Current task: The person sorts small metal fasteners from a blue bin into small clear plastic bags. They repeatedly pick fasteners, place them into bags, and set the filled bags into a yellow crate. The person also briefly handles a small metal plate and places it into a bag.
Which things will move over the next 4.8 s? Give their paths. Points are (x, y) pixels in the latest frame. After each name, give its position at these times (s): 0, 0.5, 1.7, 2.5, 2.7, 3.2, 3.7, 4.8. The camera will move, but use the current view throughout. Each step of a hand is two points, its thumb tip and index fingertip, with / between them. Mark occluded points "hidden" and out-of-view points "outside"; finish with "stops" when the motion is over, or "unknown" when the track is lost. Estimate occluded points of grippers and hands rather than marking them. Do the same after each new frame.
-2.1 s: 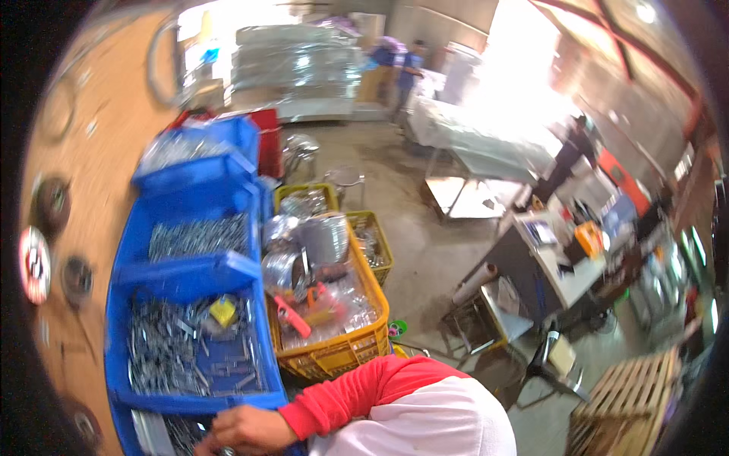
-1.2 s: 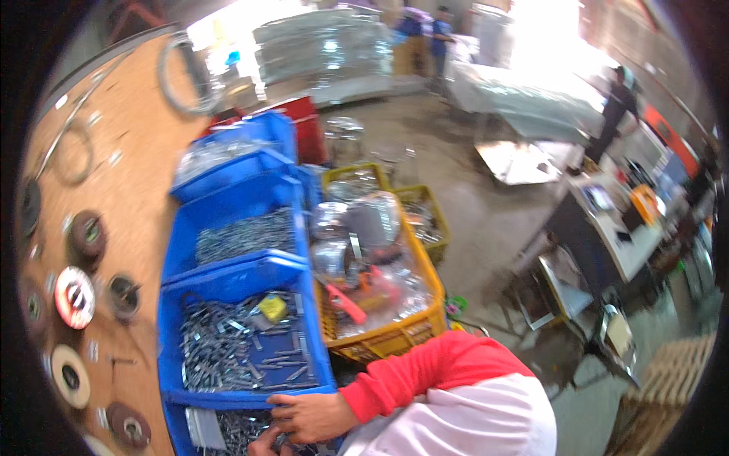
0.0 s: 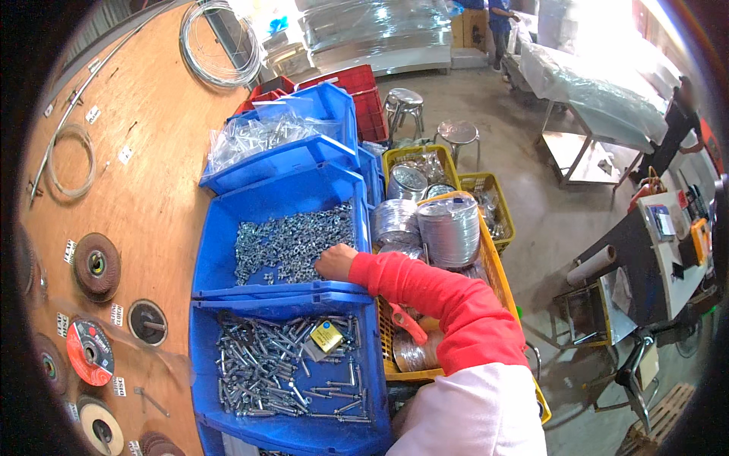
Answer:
handful of small metal nuts: hidden (338, 222) (291, 284) hidden hidden hidden hidden hidden
right hand: (325, 271)/(327, 267) (341, 199)/(316, 210) (292, 280)/(293, 287) outside outside outside outside outside

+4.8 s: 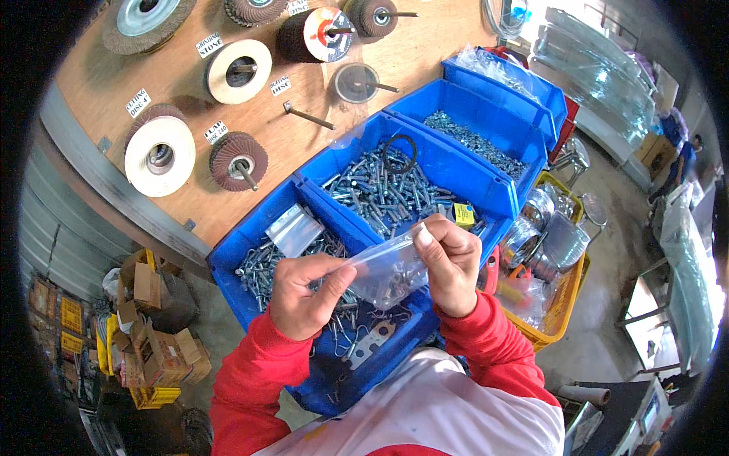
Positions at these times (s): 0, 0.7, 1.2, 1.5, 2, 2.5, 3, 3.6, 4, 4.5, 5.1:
small clear zip bag: (387, 271) (387, 283) (387, 270) (385, 261) (404, 265) (388, 263) (399, 277) (394, 278) (400, 268) (403, 268) (393, 263)
left hand: (355, 272)/(360, 273) (378, 269)/(371, 270) (356, 259)/(352, 265) (354, 261)/(349, 258) (369, 267)/(365, 262) (397, 265)/(384, 244) (390, 270)/(383, 272) (391, 260)/(385, 262) (394, 254)/(389, 250) (401, 246)/(399, 246) (387, 238)/(384, 241)
right hand: (416, 236)/(411, 249) (401, 254)/(403, 256) (417, 235)/(417, 236) (419, 222)/(417, 228) (439, 221)/(437, 225) (421, 237)/(427, 235) (411, 254)/(413, 247) (410, 253)/(408, 250) (417, 244)/(414, 241) (421, 240)/(410, 236) (404, 236)/(396, 229)

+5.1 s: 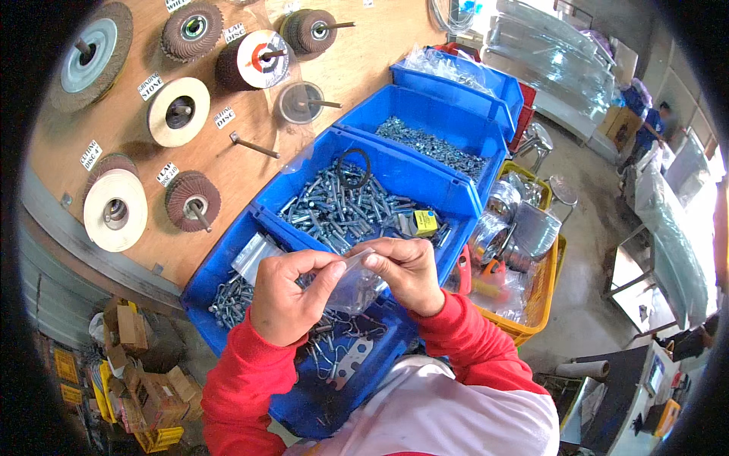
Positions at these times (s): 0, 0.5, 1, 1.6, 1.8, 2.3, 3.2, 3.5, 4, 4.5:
small clear zip bag: (353, 287) (353, 290) (340, 311) (322, 335) (318, 341) (321, 329) (337, 336) (339, 333) (343, 331) (348, 356)
left hand: (341, 265)/(341, 267) (338, 265)/(332, 269) (318, 290)/(306, 295) (294, 343)/(288, 338) (302, 327)/(297, 319) (318, 311)/(317, 308) (333, 327)/(329, 324) (329, 328)/(324, 326) (324, 325)/(318, 323) (315, 336)/(303, 338)
right hand: (361, 258)/(352, 252) (351, 260)/(348, 254) (339, 283)/(340, 276) (297, 333)/(303, 329) (309, 324)/(313, 321) (326, 312)/(328, 309) (346, 323)/(348, 322) (356, 322)/(358, 323) (368, 320)/(370, 326) (371, 334)/(378, 340)

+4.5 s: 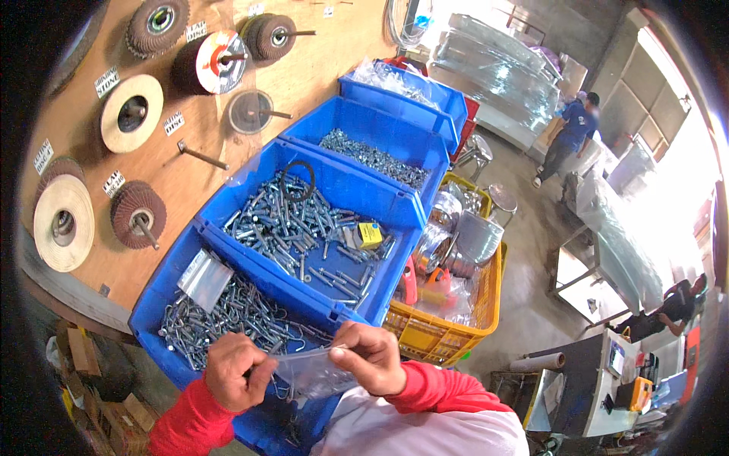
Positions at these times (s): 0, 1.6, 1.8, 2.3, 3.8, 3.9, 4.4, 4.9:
small clear zip bag: hidden (299, 287) (294, 297) (287, 288) (253, 307) (247, 309) (233, 309) (239, 309)
left hand: (273, 357)/(261, 359) (290, 343)/(277, 299) (272, 316)/(280, 306) (269, 323)/(272, 329) (242, 320)/(235, 300) (227, 315)/(225, 291) (213, 319)/(213, 299) (232, 321)/(221, 309)
right hand: (330, 350)/(337, 355) (309, 263)/(309, 279) (311, 263)/(313, 283) (316, 281)/(321, 265) (271, 323)/(288, 330) (266, 330)/(279, 337) (286, 355)/(276, 345) (297, 383)/(297, 377)

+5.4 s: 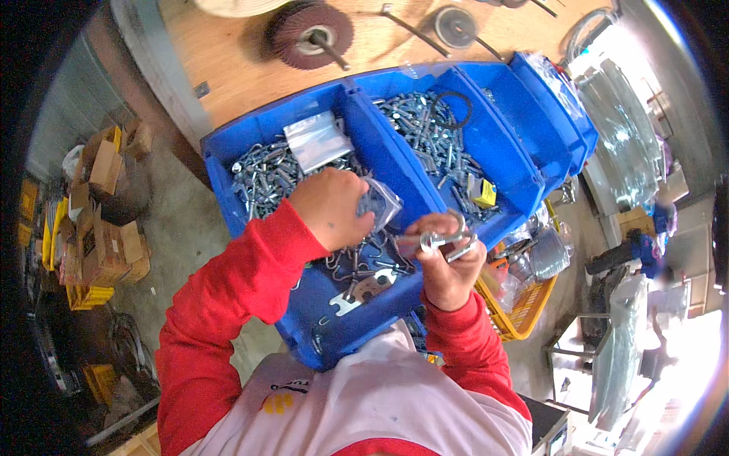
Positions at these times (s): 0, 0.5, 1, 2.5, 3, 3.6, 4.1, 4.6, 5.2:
small clear zip bag: (379, 205) (384, 237) (389, 268) (400, 244) (384, 245) (381, 244) (372, 248) (369, 247) (382, 243)
bunch of metal hook bolts: (439, 242) (382, 242) hidden hidden hidden hidden hidden hidden hidden
bunch of metal anchor bolts: hidden hidden hidden (466, 222) (398, 242) hidden hidden hidden hidden
long metal bolt: hidden hidden hidden hidden hidden hidden (526, 251) (526, 233) (524, 206)
left hand: (364, 216)/(356, 200) (385, 262)/(381, 239) (383, 271)/(382, 247) (401, 263)/(393, 237) (396, 263)/(391, 232) (371, 264)/(371, 229) (359, 263)/(369, 231) (362, 260)/(365, 232) (385, 260)/(376, 235)
right hand: (403, 251)/(406, 239) (389, 259)/(392, 243) (445, 236)/(445, 231) (458, 228)/(465, 212) (403, 253)/(399, 233) (419, 209)/(421, 207) (522, 249)/(519, 238) (468, 272)/(461, 268) (525, 214)/(521, 209)

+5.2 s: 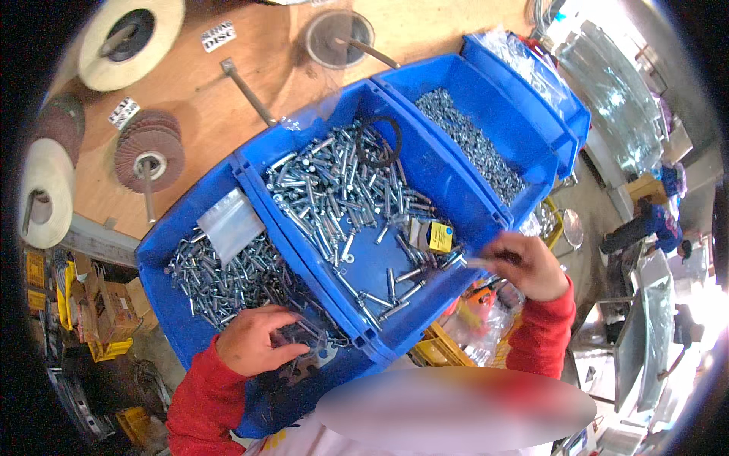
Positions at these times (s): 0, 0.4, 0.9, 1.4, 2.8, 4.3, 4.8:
small clear zip bag: (303, 332) (300, 329) (300, 332) hidden (315, 324) (315, 361) (308, 360)
long metal bolt: (478, 263) (422, 184) (361, 113) stops
left hand: (306, 351)/(298, 322) (303, 350)/(295, 318) (295, 345)/(287, 321) (274, 319)/(270, 304) (295, 329)/(305, 306) (279, 371)/(285, 363) (273, 372)/(278, 373)
right hand: (486, 265)/(481, 258) (367, 104)/(363, 100) (478, 116)/(479, 116) (430, 141)/(438, 127) (481, 251)/(451, 213) (343, 366)/(349, 359) (346, 359)/(340, 353)

